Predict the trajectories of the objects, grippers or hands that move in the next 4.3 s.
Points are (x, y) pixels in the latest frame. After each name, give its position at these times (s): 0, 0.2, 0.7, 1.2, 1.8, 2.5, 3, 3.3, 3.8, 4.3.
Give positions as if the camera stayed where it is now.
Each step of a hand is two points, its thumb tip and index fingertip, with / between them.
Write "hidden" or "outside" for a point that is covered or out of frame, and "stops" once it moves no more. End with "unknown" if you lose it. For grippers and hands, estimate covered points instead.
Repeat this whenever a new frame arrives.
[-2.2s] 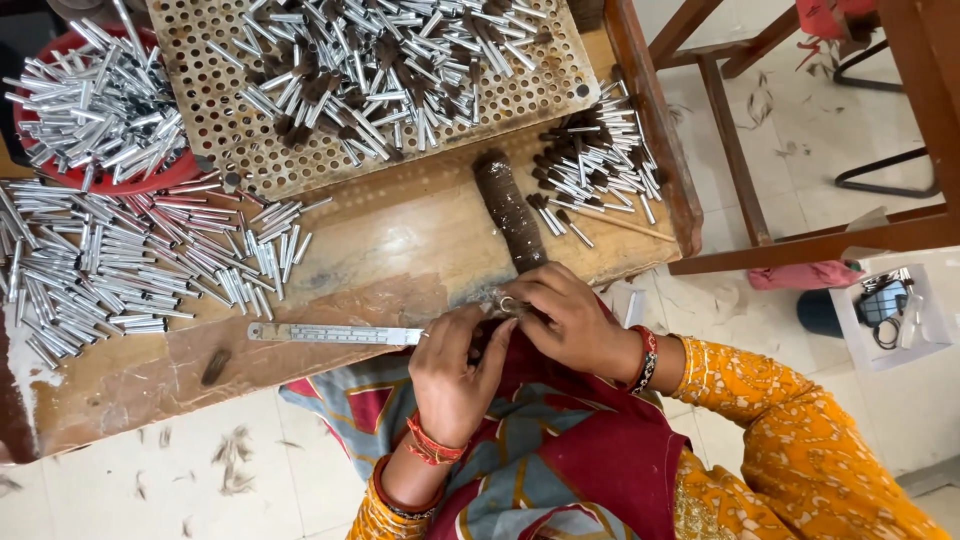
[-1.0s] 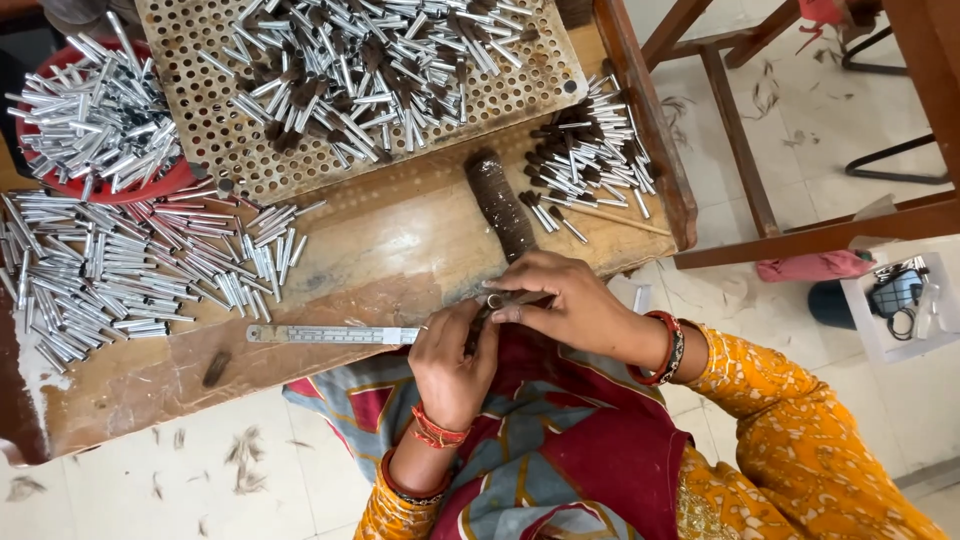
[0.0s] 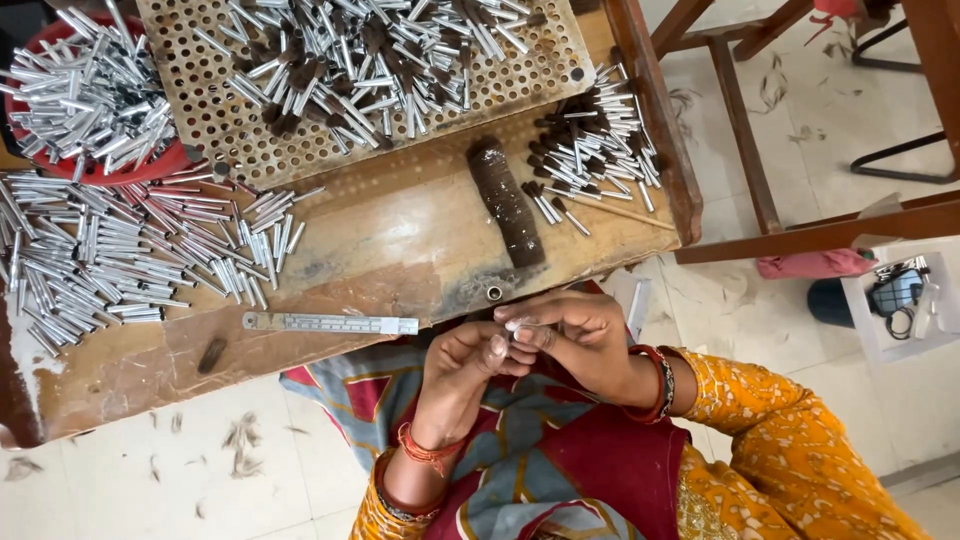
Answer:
tuft of brown bristles: (510, 328) (509, 333) (517, 335) (513, 356) (526, 341) (512, 345) (514, 351) (511, 350) (511, 342) (503, 344)
left hand: (496, 338)/(515, 337) (503, 346)/(515, 340) (494, 343)/(498, 339) (505, 356)/(507, 347) (333, 276)/(334, 263) (485, 341)/(480, 319) (489, 342)/(488, 335) (490, 344)/(490, 337) (485, 340)/(480, 332) (485, 342)/(479, 333)
right hand: (529, 332)/(516, 323) (526, 337)/(515, 326) (552, 350)/(544, 344) (535, 363)/(517, 348) (543, 347)/(528, 336) (533, 354)/(523, 343) (530, 355)/(526, 343) (526, 354)/(522, 341) (524, 348)/(511, 328) (525, 360)/(509, 338)

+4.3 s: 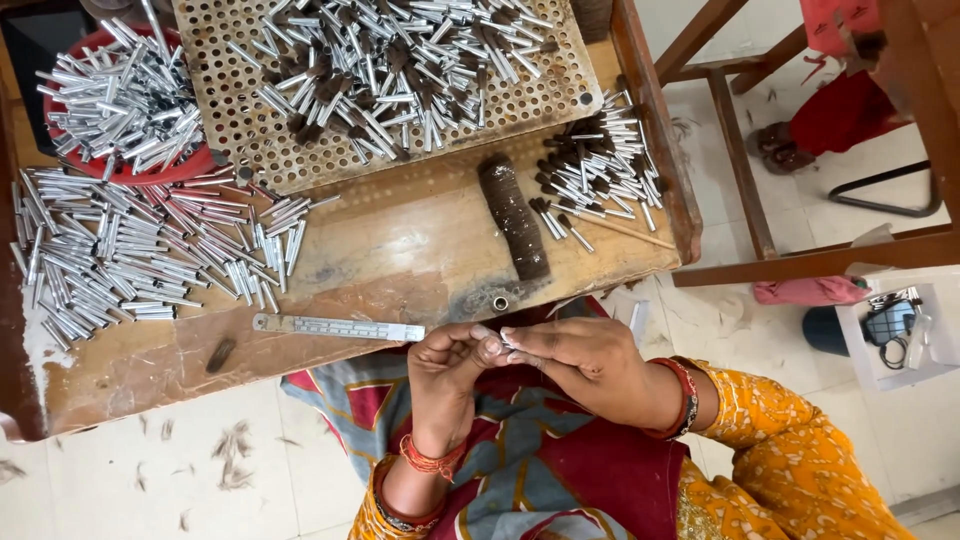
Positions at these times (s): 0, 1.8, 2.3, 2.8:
silver metal ferrule: (506, 347) hidden (565, 341) hidden
right hand: (530, 361)/(515, 337) (565, 369)/(568, 332) (586, 365)/(580, 346) (558, 389)/(554, 353)

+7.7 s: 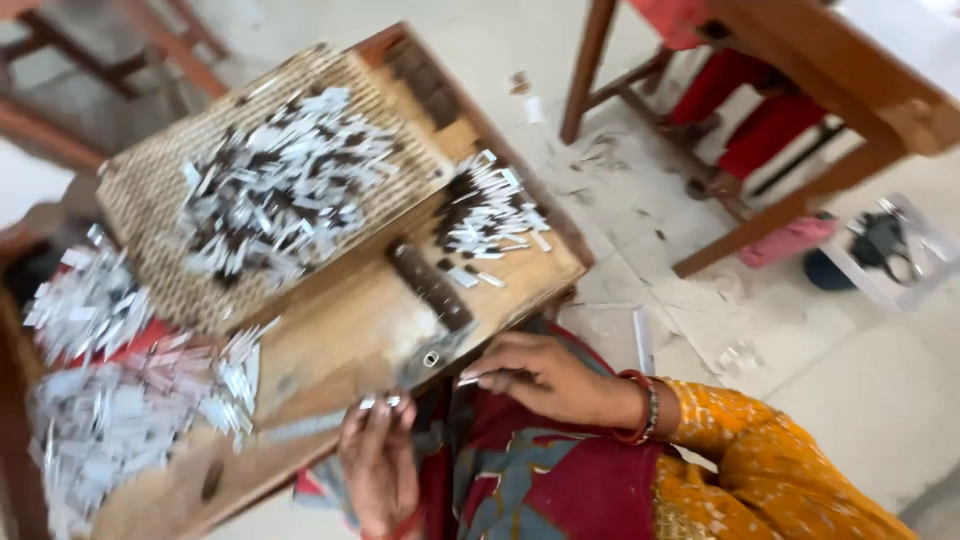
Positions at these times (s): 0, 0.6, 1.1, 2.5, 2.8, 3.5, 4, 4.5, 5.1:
steel ruler: (307, 426) (307, 426) (307, 426) (307, 426) (307, 426) (307, 413) (303, 415) (287, 424) (272, 412)
tuft of brown bristles: hidden (422, 394) (427, 383) (434, 388) (430, 387) (373, 409) (365, 407) (363, 400) hidden
silver metal ferrule: (468, 381) (432, 392) (442, 378) (432, 380) (429, 388) (392, 402) (382, 401) (381, 395) hidden
left hand: (380, 414)/(377, 403) (409, 399)/(404, 394) (411, 399)/(401, 391) (449, 401)/(440, 391) (440, 405)/(416, 393) (346, 428)/(321, 414) (347, 428)/(326, 412) (346, 427)/(324, 413) (417, 290)/(384, 236)
right hand: (493, 390)/(472, 379) (467, 389)/(434, 385) (467, 373)/(452, 368) (431, 378)/(437, 373) (433, 397)/(437, 382) (410, 407)/(395, 397) (406, 410)/(386, 397) (407, 393)/(389, 380) (485, 316)/(456, 312)

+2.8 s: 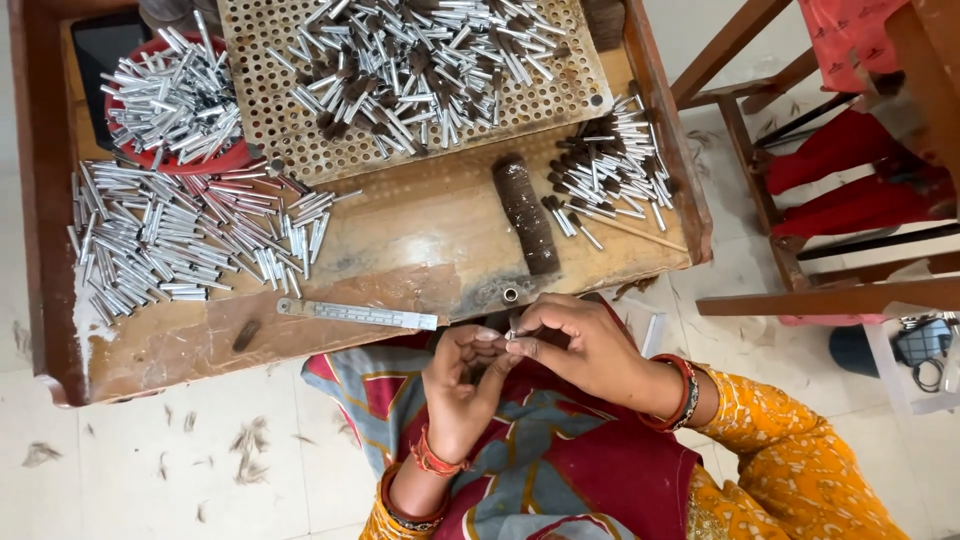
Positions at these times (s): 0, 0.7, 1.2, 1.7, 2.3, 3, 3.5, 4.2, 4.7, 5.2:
tuft of brown bristles: (511, 334) (447, 333) (437, 328) (447, 322) hidden hidden hidden hidden hidden hidden
silver metal ferrule: (510, 334) (468, 334) (456, 329) (467, 324) hidden hidden hidden hidden hidden hidden
tuft of brown bristles: hidden hidden hidden hidden hidden hidden hidden (482, 286) (541, 325) (531, 330)
left hand: (510, 355)/(492, 334) (415, 341)/(400, 319) (414, 342)/(403, 318) (418, 341)/(404, 319) (527, 232)/(518, 162) (541, 257)/(532, 165) (536, 255)/(532, 163) (484, 291)/(473, 272) (531, 328)/(533, 322) (523, 338)/(529, 335)
right hand: (517, 347)/(523, 333) (484, 346)/(474, 330) (477, 346)/(463, 327) (493, 332)/(482, 312) (584, 285)/(558, 270) (558, 282)/(557, 263) (559, 293)/(558, 283) (571, 310)/(555, 289) (562, 339)/(554, 319) (548, 338)/(543, 326)

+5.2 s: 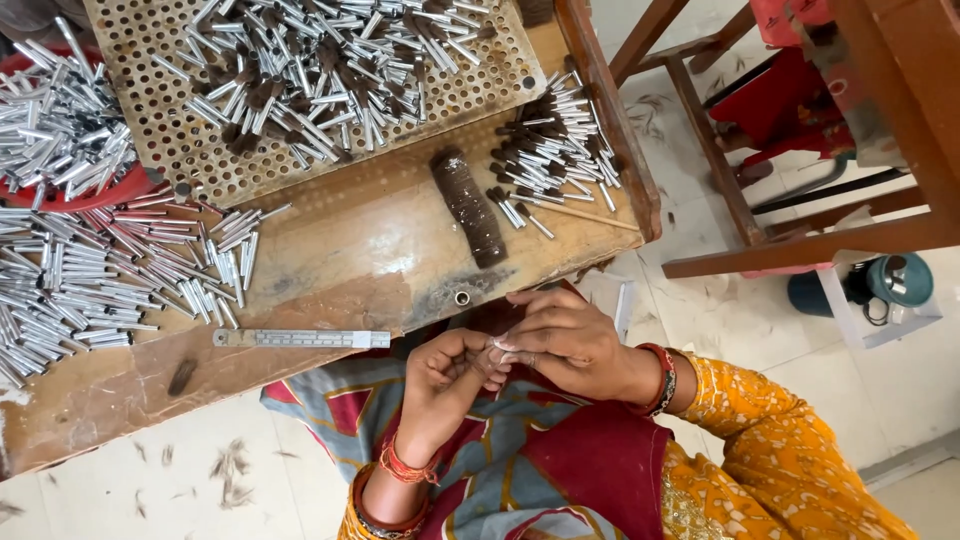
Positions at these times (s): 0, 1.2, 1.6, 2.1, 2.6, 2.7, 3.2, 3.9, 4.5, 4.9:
small brass cup mould: (462, 299) (491, 309) (491, 314) (501, 315) (499, 296) (502, 301) (504, 303) (510, 298) (502, 299) (488, 299)
tuft of brown bristles: (499, 347) (490, 307) (492, 311) (502, 310) (501, 292) (503, 297) (505, 299) (510, 295) (502, 296) (488, 297)
left hand: (493, 354)/(499, 349) (482, 319)/(477, 302) (487, 329)/(460, 289) (492, 330)/(467, 279) (292, 249)/(292, 241) (293, 243)/(287, 232) (315, 254)/(313, 245) (417, 309)/(402, 301) (494, 328)/(471, 306) (495, 321)/(471, 301)
right hand: (517, 356)/(510, 345) (504, 324)/(494, 297) (513, 340)/(492, 301) (510, 327)/(497, 298) (513, 307)/(504, 284) (512, 307)/(504, 286) (508, 314)/(505, 293) (508, 309)/(506, 287) (510, 307)/(500, 286) (508, 311)/(492, 286)

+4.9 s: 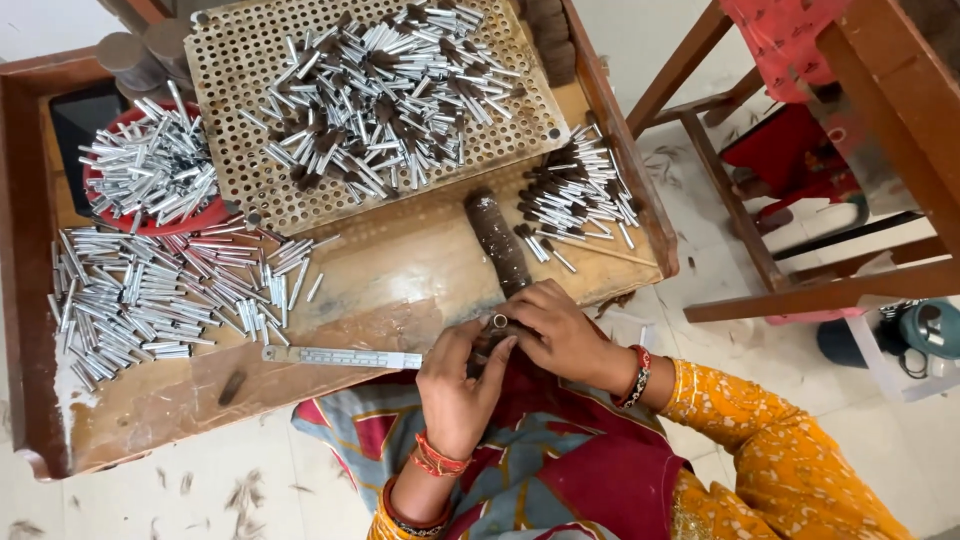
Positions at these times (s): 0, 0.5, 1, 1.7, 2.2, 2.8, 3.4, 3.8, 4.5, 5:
tuft of brown bristles: (499, 320) (502, 318) (500, 320) (503, 316) (511, 353) (513, 360) (509, 376) (520, 366) (504, 375) (510, 381)
left hand: (506, 341)/(483, 322) (504, 332)/(488, 324) (494, 335)/(484, 321) (503, 348)/(490, 335) (501, 364)/(514, 364) (496, 370)/(498, 367) (504, 381)/(508, 375) (373, 321)/(370, 314) (474, 372)/(469, 358) (486, 375)/(484, 368)
right hand: (518, 334)/(503, 310) (516, 336)/(502, 313) (509, 337)/(496, 307) (522, 324)/(514, 319) (528, 356)/(516, 350) (539, 356)/(528, 346) (529, 390)/(513, 375) (536, 376)/(520, 365) (527, 381)/(515, 372) (526, 383)/(516, 372)

